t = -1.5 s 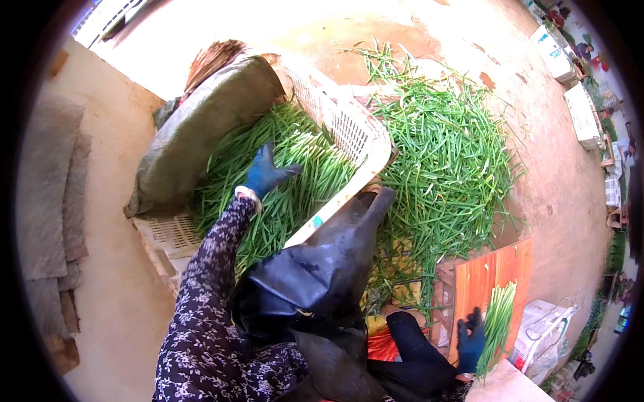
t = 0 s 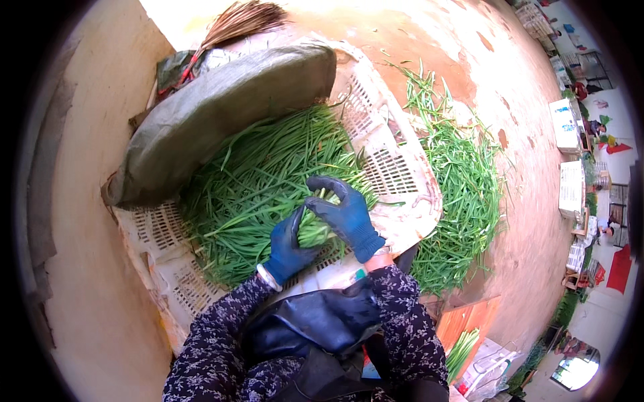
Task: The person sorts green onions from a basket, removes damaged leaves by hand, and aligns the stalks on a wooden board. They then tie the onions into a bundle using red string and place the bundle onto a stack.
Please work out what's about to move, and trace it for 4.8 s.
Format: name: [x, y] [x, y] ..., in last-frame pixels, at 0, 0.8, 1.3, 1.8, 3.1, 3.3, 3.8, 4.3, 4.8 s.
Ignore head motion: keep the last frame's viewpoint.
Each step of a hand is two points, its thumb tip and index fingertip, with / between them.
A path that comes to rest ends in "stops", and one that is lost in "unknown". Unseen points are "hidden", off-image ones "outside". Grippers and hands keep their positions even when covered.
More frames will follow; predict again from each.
bunch of green onions: [287, 219] [283, 235] [291, 241] [280, 237] [452, 287] [453, 302] [482, 321] [444, 306] [401, 279]
left hand: [321, 246]/[302, 204] [322, 251]/[300, 210] [235, 238]/[226, 225] [197, 220]/[197, 205] [413, 320]/[426, 350] [433, 337]/[445, 344] [414, 385]/[432, 370] [414, 343]/[430, 328] [394, 296]/[399, 291]
right hand: [307, 205]/[311, 177] [310, 198]/[313, 187] [322, 204]/[324, 194] [325, 207]/[328, 196] [357, 392]/[361, 390] outside [466, 359]/[465, 332] [411, 345]/[428, 331] [403, 322]/[420, 308]

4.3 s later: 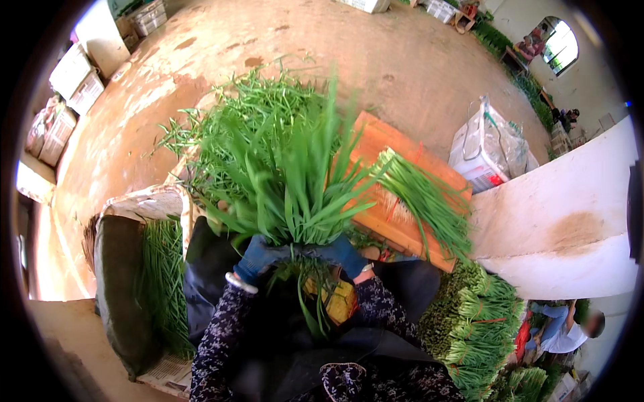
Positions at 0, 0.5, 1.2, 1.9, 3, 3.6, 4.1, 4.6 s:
bunch of green onions: [297, 196] [276, 222] [275, 269] [278, 258] [237, 306] [239, 312] [251, 307] [249, 309]
handful of loose onion leaves: hidden hidden hidden hidden [318, 215] [316, 219] [280, 227] [258, 220]
left hand: [290, 251]/[290, 226] [286, 237]/[292, 228] [290, 261]/[305, 263] [255, 287]/[272, 286] [214, 360]/[225, 353] [211, 368]/[220, 364] [219, 368]/[224, 352] [222, 375]/[227, 356]
right hand: [304, 251]/[305, 226] [280, 248]/[286, 223] [273, 276]/[276, 253] [305, 282]/[290, 270] [319, 193]/[313, 197] [313, 236]/[318, 230] [293, 253]/[290, 254] [268, 247]/[268, 248]

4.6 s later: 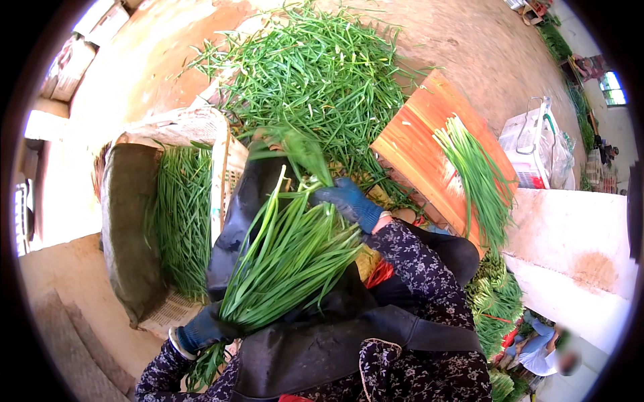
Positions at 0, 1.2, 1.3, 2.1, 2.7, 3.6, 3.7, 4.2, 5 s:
bunch of green onions: [282, 261] [237, 219] [235, 219] hidden hidden [251, 229] [257, 226] [256, 237] [263, 210]
handful of loose onion leaves: [310, 161] [387, 159] [391, 162] [314, 151] [373, 181] [335, 182] [355, 174] [357, 128] hidden
left hand: [241, 336]/[249, 313] [193, 283]/[202, 274] [192, 282]/[202, 273] unknown
right hand: [317, 194]/[315, 194] [384, 165]/[373, 176] [382, 164]/[371, 175] [312, 186]/[308, 178] [359, 202]/[349, 192] [333, 199]/[325, 196] [350, 188]/[345, 187] [329, 148]/[330, 142] [358, 220]/[366, 202]

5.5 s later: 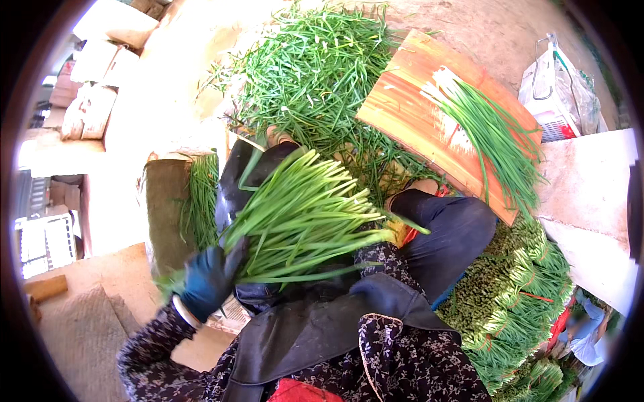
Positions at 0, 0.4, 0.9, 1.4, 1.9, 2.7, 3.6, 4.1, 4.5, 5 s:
bunch of green onions: [297, 223] [299, 229] [320, 242] [323, 247] [321, 245] [312, 240] [370, 155] [339, 182] [368, 216] [388, 188]
left hand: [231, 269]/[240, 239] [233, 309]/[241, 287] [291, 230]/[314, 214] [281, 246]/[302, 238] [266, 246]/[299, 251] [276, 247]/[295, 226] [222, 239]/[212, 180] [269, 198]/[297, 137] [314, 195]/[340, 181] [384, 189]/[405, 186]
right hand: [354, 226]/[340, 225] [364, 213]/[346, 211] [334, 162]/[308, 165] [384, 243]/[378, 232] [357, 204]/[359, 200] [316, 206]/[329, 174] [461, 26]/[456, 23] [141, 125]/[149, 104] [340, 144]/[311, 125] [369, 248]/[421, 202]

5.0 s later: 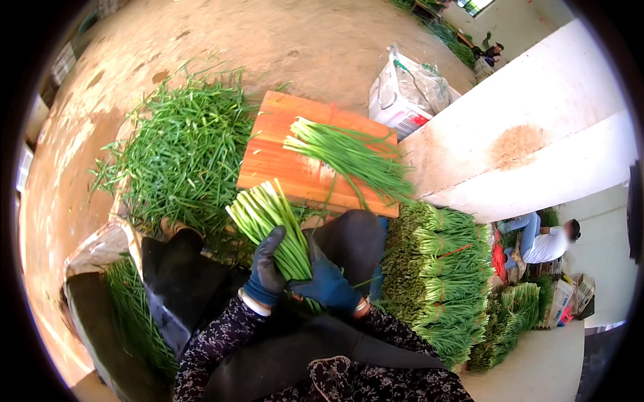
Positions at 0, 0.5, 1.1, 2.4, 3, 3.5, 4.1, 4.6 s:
bunch of green onions: [280, 236] [346, 127] [328, 152] [329, 149] [344, 151] stops
left hand: [277, 235]/[292, 226] [364, 131]/[364, 126] [315, 184]/[308, 181] [302, 181]/[312, 186] [272, 245]/[269, 235] [210, 276]/[198, 255] [162, 275]/[142, 279] [170, 259]/[147, 269]
right hand: [287, 287]/[310, 233] [372, 144]/[377, 103] [337, 153]/[337, 124] [323, 146]/[336, 113] [374, 209]/[380, 193] [281, 275]/[272, 265] [274, 282]/[268, 274] [279, 292]/[269, 283]

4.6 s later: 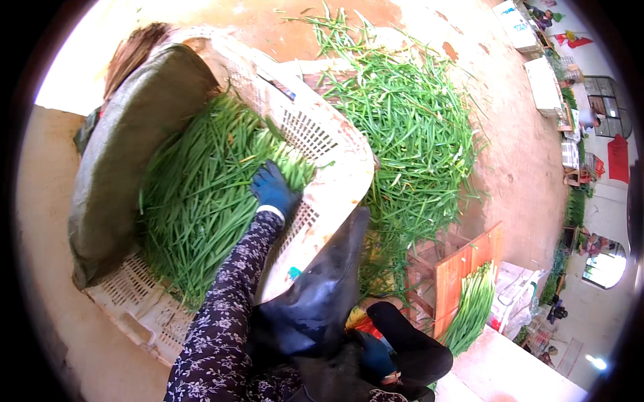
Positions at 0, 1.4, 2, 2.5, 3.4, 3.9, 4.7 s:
bunch of green onions: [257, 196] [261, 221] [453, 318] [460, 270] [402, 259] [371, 313] [350, 327]
left hand: [300, 192]/[267, 162] [233, 268]/[214, 242] [424, 301]/[474, 277] [422, 305]/[436, 294] [379, 279]/[389, 264] [368, 280]/[384, 287] [292, 392]/[290, 388]
right hand: [356, 347]/[355, 332] [320, 156]/[334, 122] [469, 345]/[506, 329] [456, 336]/[468, 310] [406, 286]/[416, 272] [392, 337]/[411, 325] [430, 290]/[420, 277]

